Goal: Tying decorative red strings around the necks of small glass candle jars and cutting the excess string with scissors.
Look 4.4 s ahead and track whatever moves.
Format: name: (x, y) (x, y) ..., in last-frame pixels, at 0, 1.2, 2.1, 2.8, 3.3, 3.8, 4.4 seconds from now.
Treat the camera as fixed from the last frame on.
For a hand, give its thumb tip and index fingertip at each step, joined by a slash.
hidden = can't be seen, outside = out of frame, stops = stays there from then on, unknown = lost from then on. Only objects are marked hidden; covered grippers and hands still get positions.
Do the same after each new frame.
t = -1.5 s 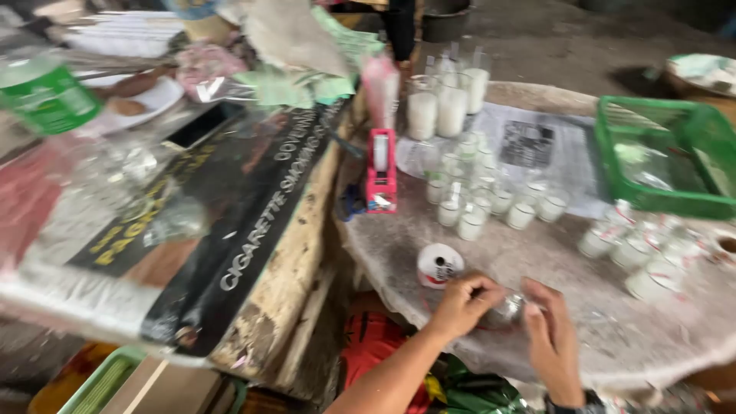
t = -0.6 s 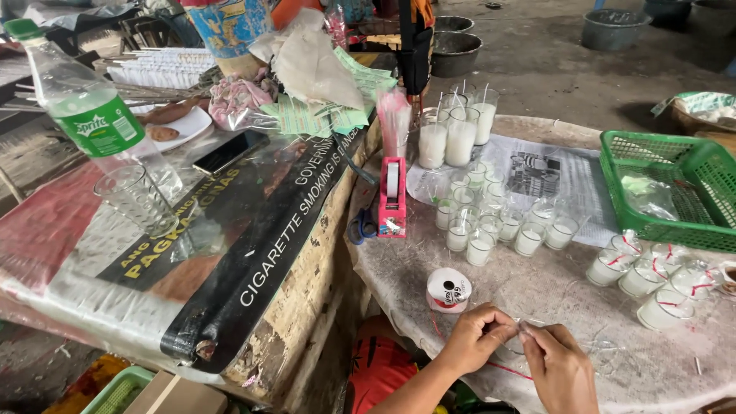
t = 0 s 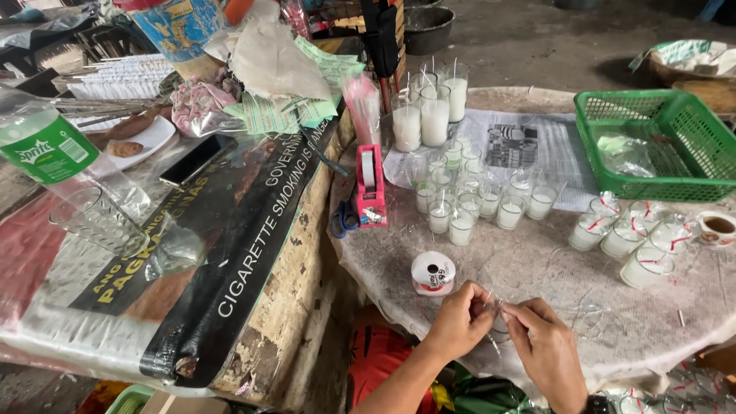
small glass candle jar in clear wrap: (497, 322) (488, 322) (505, 323) (490, 327) (511, 302) (493, 344) (545, 301)
left hand: (495, 310)/(487, 307) (484, 308)/(491, 305) (493, 322)/(478, 311) (514, 286)/(499, 282) (490, 303)/(487, 312) (501, 288)/(500, 293) (529, 343)/(533, 329)
right hand: (507, 319)/(501, 305) (496, 315)/(491, 295) (529, 309)/(525, 302) (497, 309)/(499, 304) (542, 292)/(534, 287) (533, 337)/(526, 332) (608, 312)/(589, 316)

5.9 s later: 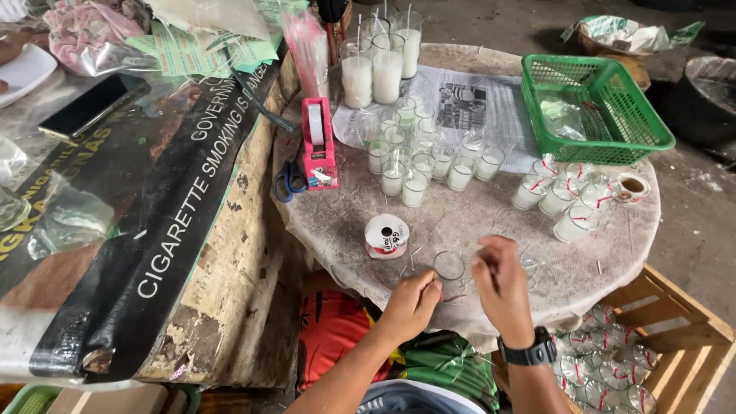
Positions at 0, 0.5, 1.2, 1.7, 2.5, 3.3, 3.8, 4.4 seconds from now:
small glass candle jar in clear wrap: (449, 273) (452, 280) (458, 290) (455, 283) (460, 282) (454, 285) (455, 286) (460, 289)
left hand: (439, 285)/(430, 299) (464, 278)/(478, 281) (455, 275)/(450, 276) (457, 259)/(451, 257) (456, 261)/(453, 270) (447, 263)/(432, 266) (457, 260)/(439, 258) (441, 236)/(433, 247)
right hand: (477, 258)/(480, 243) (468, 279)/(451, 265) (457, 268)/(452, 263) (468, 267)/(464, 265) (449, 277)/(461, 267) (487, 310)/(483, 309) (489, 327)/(473, 329) (510, 308)/(501, 290)

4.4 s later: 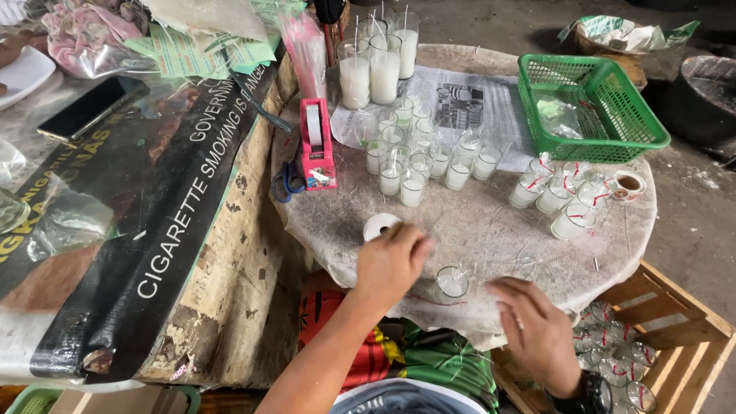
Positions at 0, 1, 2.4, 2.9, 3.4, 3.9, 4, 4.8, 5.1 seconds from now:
left hand: (431, 233)/(423, 244) (455, 296)/(449, 300) (452, 273)/(448, 279) (455, 272)/(448, 279) (453, 271)/(445, 280) (445, 264)/(435, 270) (440, 258)/(429, 265) (454, 264)/(433, 258) (454, 264)/(436, 260)
right hand: (499, 304)/(490, 286) (458, 273)/(456, 274) (458, 288)/(462, 280) (459, 287)/(462, 277) (459, 290)/(461, 276) (463, 298)/(469, 303) (474, 302)/(477, 301) (476, 319)/(463, 321) (498, 309)/(494, 299)

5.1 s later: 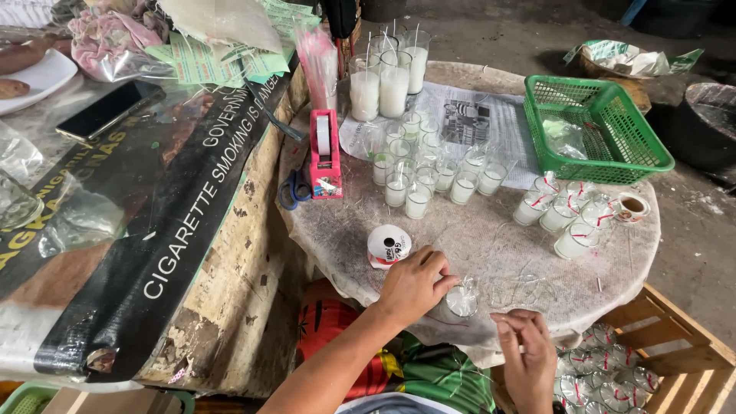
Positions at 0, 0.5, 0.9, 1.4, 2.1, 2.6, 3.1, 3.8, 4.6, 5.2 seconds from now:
left hand: (458, 279)/(441, 275) (461, 279)/(444, 276) (467, 282)/(451, 275) (471, 265)/(451, 268) (426, 234)/(410, 223) (376, 255)/(373, 255) (455, 277)/(452, 276) (442, 285)/(440, 291) (435, 296)/(440, 298) (316, 255)/(315, 254)
right hand: (502, 327)/(497, 317) (493, 334)/(480, 337) (505, 346)/(493, 353) (518, 333)/(508, 346) (465, 331)/(468, 343) (478, 328)/(471, 324) (504, 316)/(495, 303) (460, 317)/(453, 312) (462, 311)/(456, 308) (470, 310)/(463, 309)

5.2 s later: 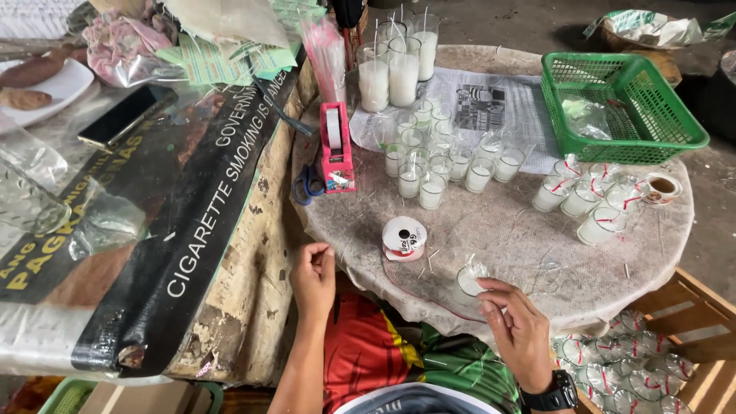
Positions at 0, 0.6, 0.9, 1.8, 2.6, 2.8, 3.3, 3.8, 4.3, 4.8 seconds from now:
blue-handled scissors: (307, 184) (316, 179) (285, 210) (388, 275) (453, 337) (464, 341) (474, 344) (448, 314) (309, 236) (322, 193)
left hand: (330, 252)/(328, 250) (300, 176)/(296, 166) (285, 220)/(276, 201) (389, 314)/(409, 277) (449, 380)/(454, 363) (458, 384)/(460, 378) (472, 379)/(475, 367) (449, 350)/(456, 335) (326, 236)/(299, 218) (318, 198)/(316, 197)
right hand: (487, 303)/(480, 302) (492, 309)/(485, 305) (493, 300)/(482, 301) (459, 272)/(455, 249) (526, 264)/(511, 273) (541, 271)/(525, 286) (550, 299)/(532, 317) (547, 302)/(535, 299) (463, 297)/(468, 260) (472, 281)/(478, 268)

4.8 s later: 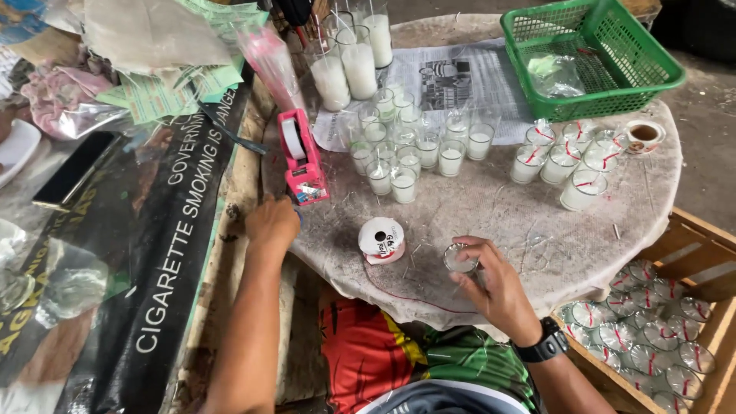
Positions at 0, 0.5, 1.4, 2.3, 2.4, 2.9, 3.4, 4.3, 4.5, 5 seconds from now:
blue-handled scissors: (292, 207) (281, 223) stops
thin red ribbon: (416, 300) (375, 284) (448, 249) (446, 280) (447, 280) (459, 285) (450, 272) (451, 278) (452, 282) (454, 289)
left hand: (289, 214)/(288, 212) (439, 311)/(433, 308) (438, 251)/(440, 246) (419, 264)/(418, 277) (425, 267)/(412, 232) (452, 286)/(448, 288) (440, 280)/(437, 285) (446, 289)/(439, 291) (447, 287)/(439, 288) (450, 290)/(443, 294)
right hand: (454, 273)/(457, 258) (498, 304)/(492, 260) (475, 246)/(475, 221) (473, 281)/(470, 277) (473, 282)/(469, 280) (471, 280)/(471, 271) (460, 268)/(461, 266) (478, 247)/(473, 248) (509, 237)/(527, 227) (460, 281)/(446, 251)

